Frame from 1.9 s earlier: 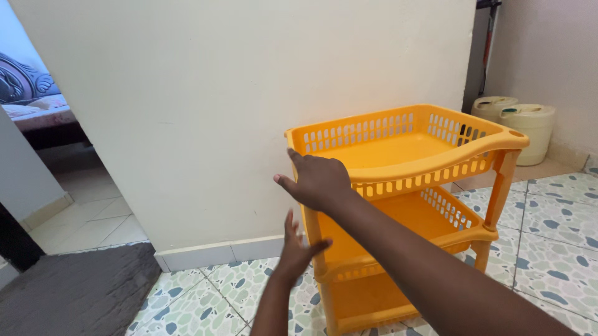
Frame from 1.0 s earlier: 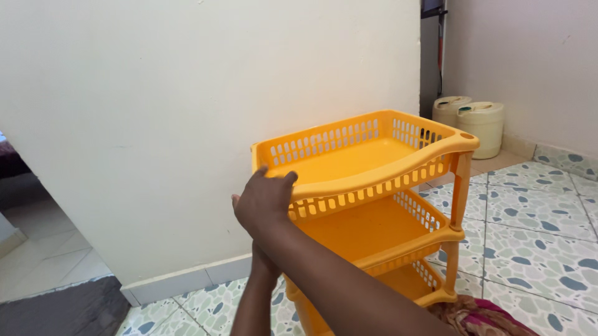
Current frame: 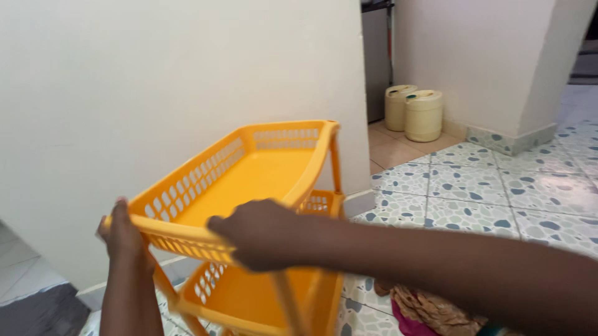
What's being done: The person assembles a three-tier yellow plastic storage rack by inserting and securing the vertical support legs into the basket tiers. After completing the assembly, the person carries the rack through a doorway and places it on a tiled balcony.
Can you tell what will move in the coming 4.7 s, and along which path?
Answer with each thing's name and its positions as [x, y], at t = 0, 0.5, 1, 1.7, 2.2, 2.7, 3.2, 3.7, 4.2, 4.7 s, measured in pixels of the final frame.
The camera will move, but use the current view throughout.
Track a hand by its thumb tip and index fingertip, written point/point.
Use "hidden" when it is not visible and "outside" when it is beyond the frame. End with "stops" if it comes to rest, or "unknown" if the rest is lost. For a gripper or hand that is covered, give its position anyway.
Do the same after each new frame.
yellow three-tier plastic rack: [252, 247] [303, 234] [315, 238] [304, 246] [306, 249] [311, 231] [313, 229] [319, 227] [320, 225] [313, 225]
left hand: [123, 201]/[116, 211] [193, 186]/[192, 173] [264, 175]/[275, 181] [238, 184]/[253, 188] [235, 186]/[242, 187] [218, 170]/[232, 164] [136, 34]/[132, 43] [216, 129]/[193, 126] [243, 160]/[214, 141] [217, 175]/[242, 183]
right hand: [237, 257]/[220, 230] [358, 170]/[337, 168] [324, 214]/[291, 158] [258, 246]/[234, 203] [233, 210]/[242, 193] [188, 162]/[220, 136] [227, 154]/[241, 135] [253, 155]/[259, 130] [261, 139]/[266, 130] [215, 183]/[241, 204]

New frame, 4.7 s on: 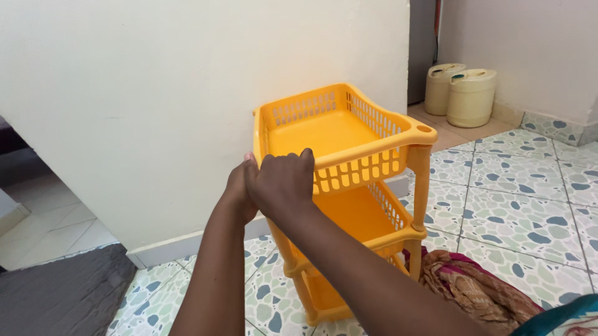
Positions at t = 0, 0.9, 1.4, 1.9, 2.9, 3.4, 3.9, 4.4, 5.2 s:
yellow three-tier plastic rack: [346, 205] [335, 226] [279, 221] [282, 222] [292, 210] [291, 202] stops
brown and magenta cloth: [472, 285] [472, 285] [472, 285] [472, 285] [472, 285] [472, 285] [463, 294] [499, 308] [446, 146]
left hand: [251, 151]/[274, 160] [265, 171]/[259, 157] [266, 177]/[272, 157] [132, 190]/[111, 164] [188, 193]/[174, 166] [200, 191]/[175, 162] [313, 167]/[285, 122] [331, 174]/[318, 138] [298, 170]/[290, 150]
right hand: [249, 158]/[273, 181] [273, 184]/[278, 191] [338, 137]/[339, 148] [285, 113]/[290, 94] [275, 167]/[270, 149] [348, 168]/[341, 155] [449, 278]/[449, 264] [517, 320]/[503, 304] [446, 149]/[448, 143]

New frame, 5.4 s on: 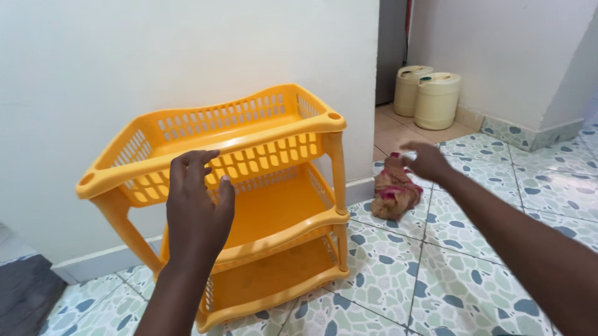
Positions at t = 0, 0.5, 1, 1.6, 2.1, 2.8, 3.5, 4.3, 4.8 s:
yellow three-tier plastic rack: [243, 210] [243, 210] [237, 207] [235, 207] [238, 211] [230, 184] [229, 99] outside outside
left hand: [225, 179]/[215, 153] [202, 183]/[158, 136] [198, 197]/[167, 140] [190, 174]/[169, 140] [204, 176]/[178, 137] [197, 101]/[192, 112] unknown
right hand: [402, 157]/[402, 150] [261, 147]/[261, 103] [248, 178]/[235, 120] [230, 158]/[220, 126] [216, 167]/[219, 135] [218, 157]/[221, 166] [249, 96]/[248, 99] unknown

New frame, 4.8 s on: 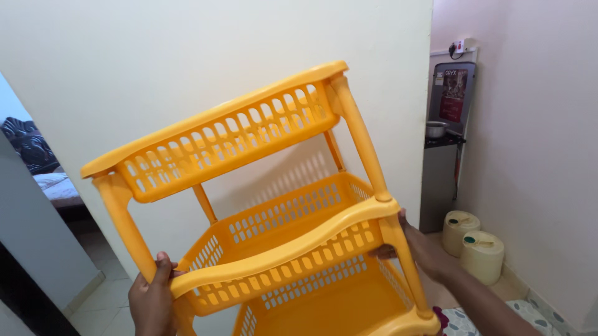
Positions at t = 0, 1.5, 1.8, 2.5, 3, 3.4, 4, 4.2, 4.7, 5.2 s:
yellow three-tier plastic rack: [280, 243] [185, 276] [176, 289] [272, 302] [272, 287] [273, 289] [279, 278] [292, 288] [293, 279] [307, 285]
left hand: [162, 255]/[173, 265] [147, 298]/[126, 244] outside/[250, 270] [328, 244]/[314, 258] [349, 232]/[328, 246] [373, 228]/[347, 237] [356, 199]/[333, 210] [338, 196]/[324, 214] [327, 211]/[313, 216] [308, 328]/[283, 305]
right hand: [401, 211]/[382, 227] [259, 153]/[280, 176] [259, 139]/[274, 177] [382, 254]/[389, 288] [412, 254]/[415, 312] [434, 246]/[423, 276] [407, 215]/[398, 253] [367, 220]/[385, 240] [352, 217]/[375, 231] [383, 231]/[399, 243]

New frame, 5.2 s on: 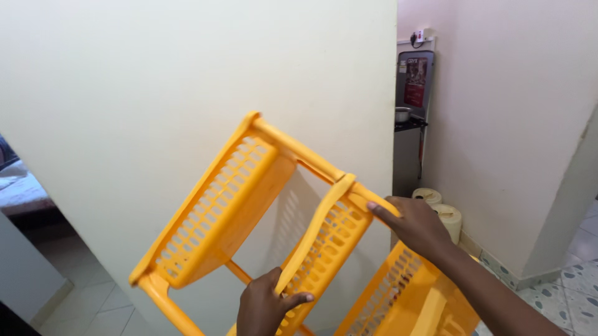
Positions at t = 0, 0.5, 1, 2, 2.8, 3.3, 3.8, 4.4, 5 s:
yellow three-tier plastic rack: [308, 257] [297, 257] [347, 234] [407, 235] [398, 231] [439, 242] [442, 270] [529, 255] [537, 191]
left hand: [313, 291]/[288, 277] [309, 295]/[282, 263] [239, 237]/[218, 236] [357, 228]/[337, 229] [342, 296]/[330, 282] [310, 247]/[306, 235] [407, 187]/[385, 176] [480, 178]/[475, 187] [432, 151]/[437, 162]
right hand: [370, 204]/[381, 214] [321, 308]/[312, 245] [348, 274]/[356, 208] [366, 136]/[366, 147] [415, 144]/[411, 153] [337, 201]/[345, 184] [355, 244]/[367, 224] [461, 232]/[458, 220] outside

